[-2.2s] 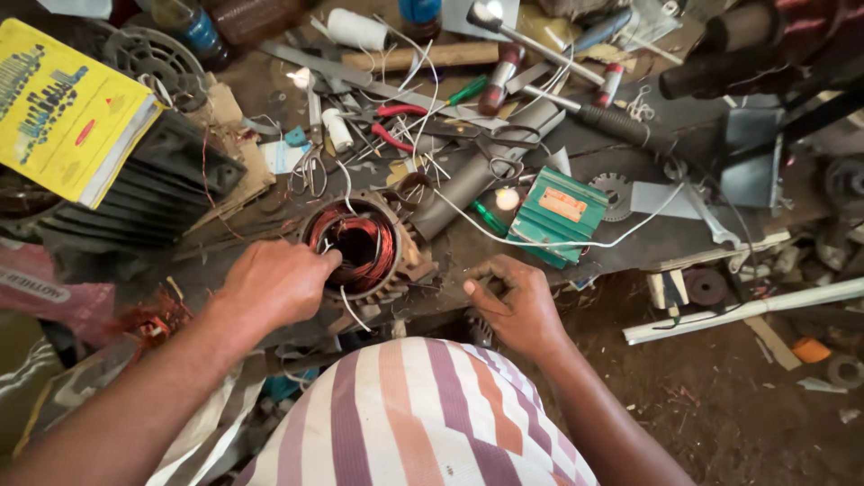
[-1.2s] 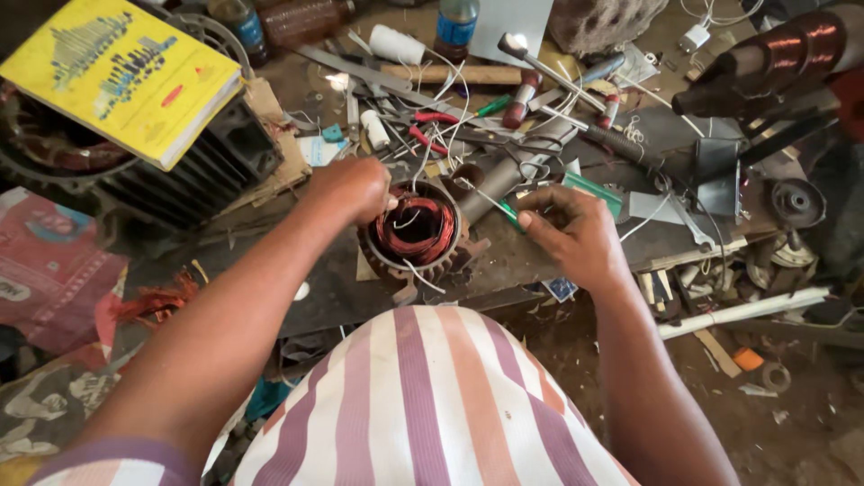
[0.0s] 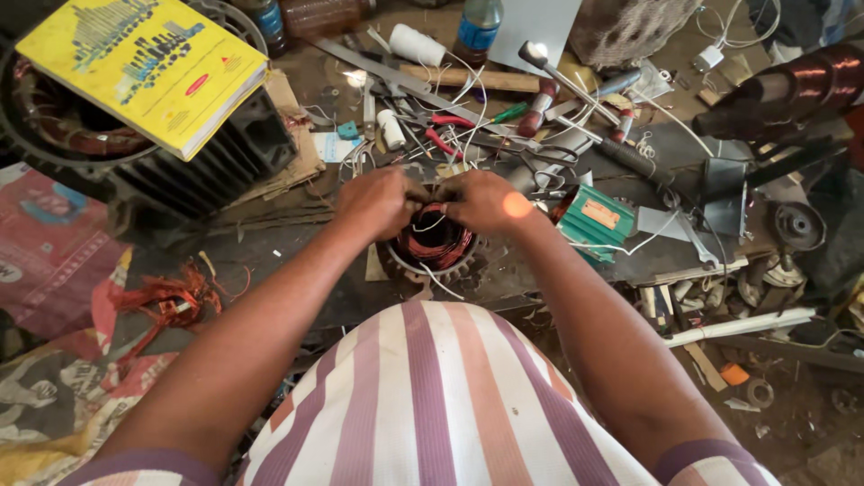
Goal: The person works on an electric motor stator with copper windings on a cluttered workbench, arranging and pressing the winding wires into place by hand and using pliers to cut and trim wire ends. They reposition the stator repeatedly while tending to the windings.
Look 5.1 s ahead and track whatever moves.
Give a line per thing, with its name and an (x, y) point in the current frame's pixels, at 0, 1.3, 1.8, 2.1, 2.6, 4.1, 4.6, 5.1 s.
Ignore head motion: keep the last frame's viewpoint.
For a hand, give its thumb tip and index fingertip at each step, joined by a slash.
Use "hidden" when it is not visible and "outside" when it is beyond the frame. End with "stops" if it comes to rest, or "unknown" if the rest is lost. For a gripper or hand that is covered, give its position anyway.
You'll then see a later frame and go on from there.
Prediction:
small motor stator with copper windings: (435, 239) (434, 230) (429, 221) (428, 218) (430, 221) (416, 195) (426, 192) (425, 207)
red-faced mallet with steel shaft and short black grip: (581, 93) (581, 93) (581, 93) (581, 93) (581, 93) (576, 56) outside (512, 213)
left hand: (406, 207)/(422, 196) (400, 228)/(413, 210) (405, 245)/(404, 233) (415, 265)/(428, 239) (411, 266)/(413, 255) (395, 236)/(406, 216) (409, 236)/(410, 198) (415, 186)/(412, 148)
right hand: (445, 211)/(441, 195) (455, 227)/(460, 209) (465, 239)/(471, 233) (439, 270)/(442, 240) (446, 275)/(448, 257) (585, 18)/(565, 16) (633, 75)/(654, 43) (575, 230)/(527, 185)

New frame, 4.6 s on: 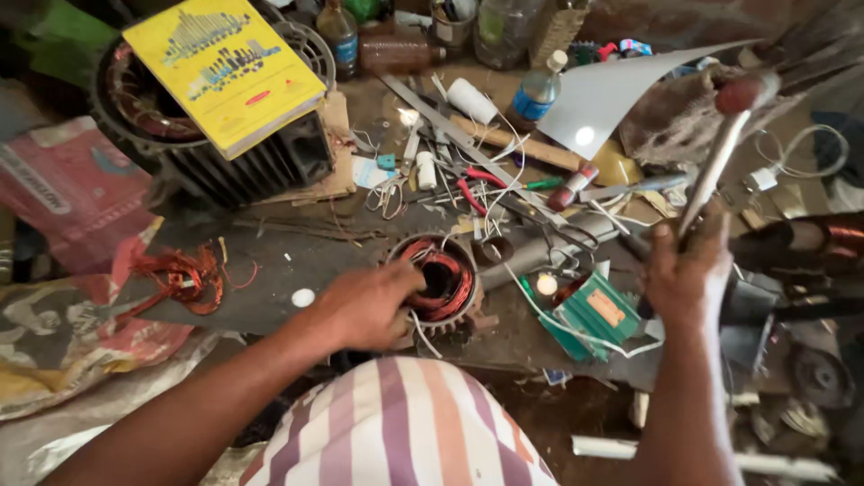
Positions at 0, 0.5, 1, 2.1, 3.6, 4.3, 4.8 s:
red-faced mallet with steel shaft and short black grip: (718, 155) (494, 311) (474, 287) (496, 257) (481, 249) (496, 257) (504, 284)
left hand: (407, 317)/(418, 280) (430, 265)/(438, 228) (424, 254)/(425, 239) (428, 254)/(425, 237) (429, 258)/(436, 216) (433, 262)/(434, 226) (441, 262)/(444, 222)
right hand: (664, 228)/(693, 203) (567, 362)/(532, 302) (551, 332)/(492, 290) (523, 316)/(516, 275) (515, 311)/(507, 271) (529, 318)/(524, 287) (535, 343)/(526, 301)

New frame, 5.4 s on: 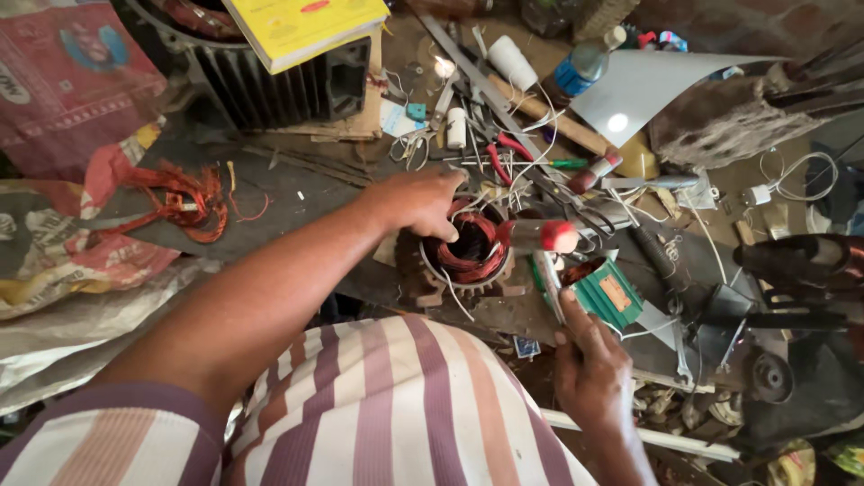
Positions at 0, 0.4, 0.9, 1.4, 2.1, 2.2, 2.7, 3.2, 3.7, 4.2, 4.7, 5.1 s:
red-faced mallet with steel shaft and short black grip: (545, 270) (524, 284) (566, 205) (507, 254) (473, 292) (468, 296) (487, 268) (631, 230) (558, 219) (554, 243) stops
left hand: (451, 243)/(461, 172) (446, 243)/(450, 192) (444, 242)/(446, 184) (446, 227)/(438, 212) (454, 233)/(452, 188) (454, 232)/(451, 191) (461, 223)/(457, 185) (464, 195)/(455, 165) (456, 199)/(455, 193) (465, 218)/(457, 194) (466, 213)/(462, 184) (466, 217)/(463, 185)
right hand: (563, 330)/(568, 289) (543, 338)/(543, 295) (586, 280)/(590, 237) (539, 312)/(534, 275) (533, 358)/(502, 306) (543, 343)/(494, 308) (557, 337)/(511, 281) (626, 288)/(644, 254) (574, 259)/(583, 237) (496, 252)/(513, 259) (497, 238)/(506, 238) (494, 242)/(509, 245)

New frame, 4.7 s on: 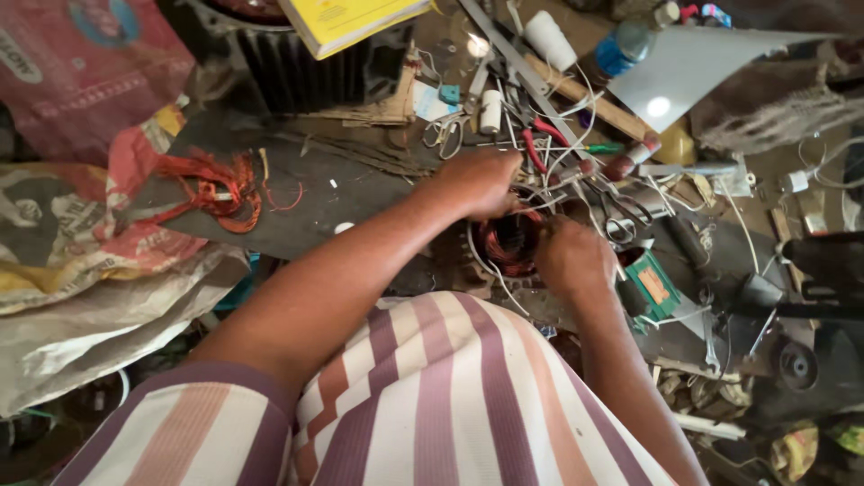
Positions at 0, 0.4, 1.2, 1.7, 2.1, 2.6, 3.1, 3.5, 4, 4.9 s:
left hand: (511, 203)/(505, 173) (512, 208)/(509, 175) (498, 223)/(496, 209) (479, 174)/(475, 168) (444, 170)/(439, 165) (421, 172)/(417, 178) (512, 329)/(519, 316) (521, 337)/(525, 327) (526, 320)/(525, 313) (496, 201)/(480, 177)
right hand: (543, 230)/(549, 229) (541, 234)/(555, 237) (511, 244)/(527, 231) (537, 235)/(549, 233) (672, 229)/(672, 232) (678, 298)/(680, 287) (532, 348)/(530, 329) (568, 342)/(565, 327) (565, 333)/(569, 324) (625, 251)/(628, 252)

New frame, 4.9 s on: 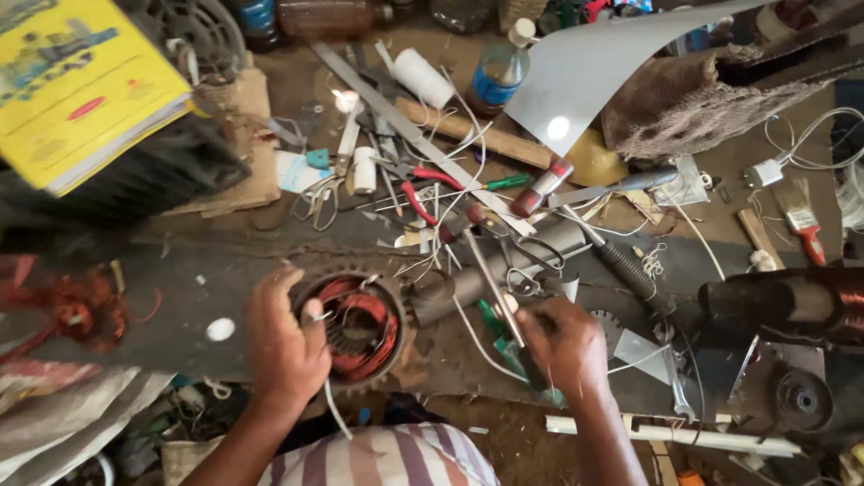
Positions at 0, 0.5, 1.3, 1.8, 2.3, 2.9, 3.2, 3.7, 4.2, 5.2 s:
pale grey insulation sheet: (583, 78) (583, 78) (597, 54) (588, 53) outside (582, 44) stops
brown woven bag: (702, 101) (702, 101) (702, 101) (702, 101) (702, 101) (743, 56) (742, 44) (742, 20) (687, 66) (687, 66)
right hand: (518, 316)/(527, 313) (524, 288)/(534, 301) (525, 129)/(543, 113) (585, 60)/(603, 71) (694, 31)/(765, 5) outside unknown

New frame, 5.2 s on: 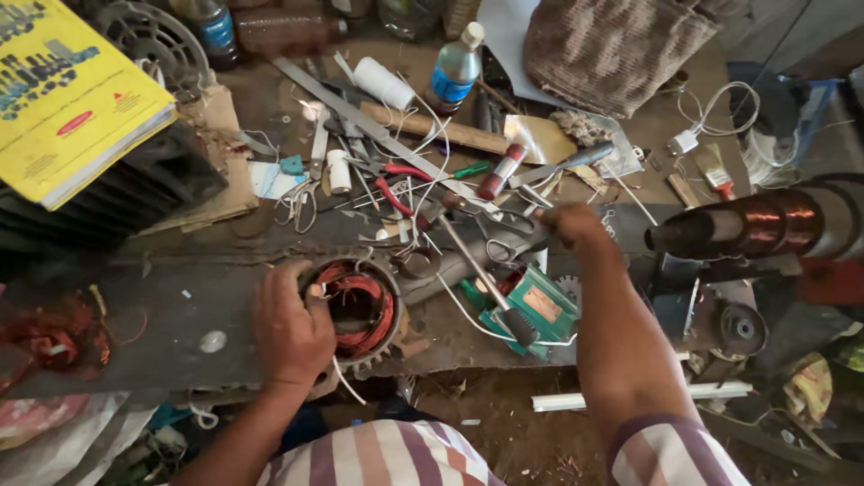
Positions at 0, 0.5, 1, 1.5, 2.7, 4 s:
grey pipe: (479, 257) (524, 75) (495, 126) stops
small scraping knife: hidden hidden hidden hidden (528, 158) (345, 403)
left hand: (316, 288)/(307, 262) (317, 288)/(308, 266) (319, 287)/(309, 264) (303, 286)/(287, 264) (343, 405)/(350, 372) (342, 386)/(358, 381)
right hand: (536, 204)/(540, 212) (618, 140)/(626, 140) (505, 262)/(506, 254) (495, 261)/(498, 248) (521, 177)/(530, 162) (345, 418)/(351, 398)

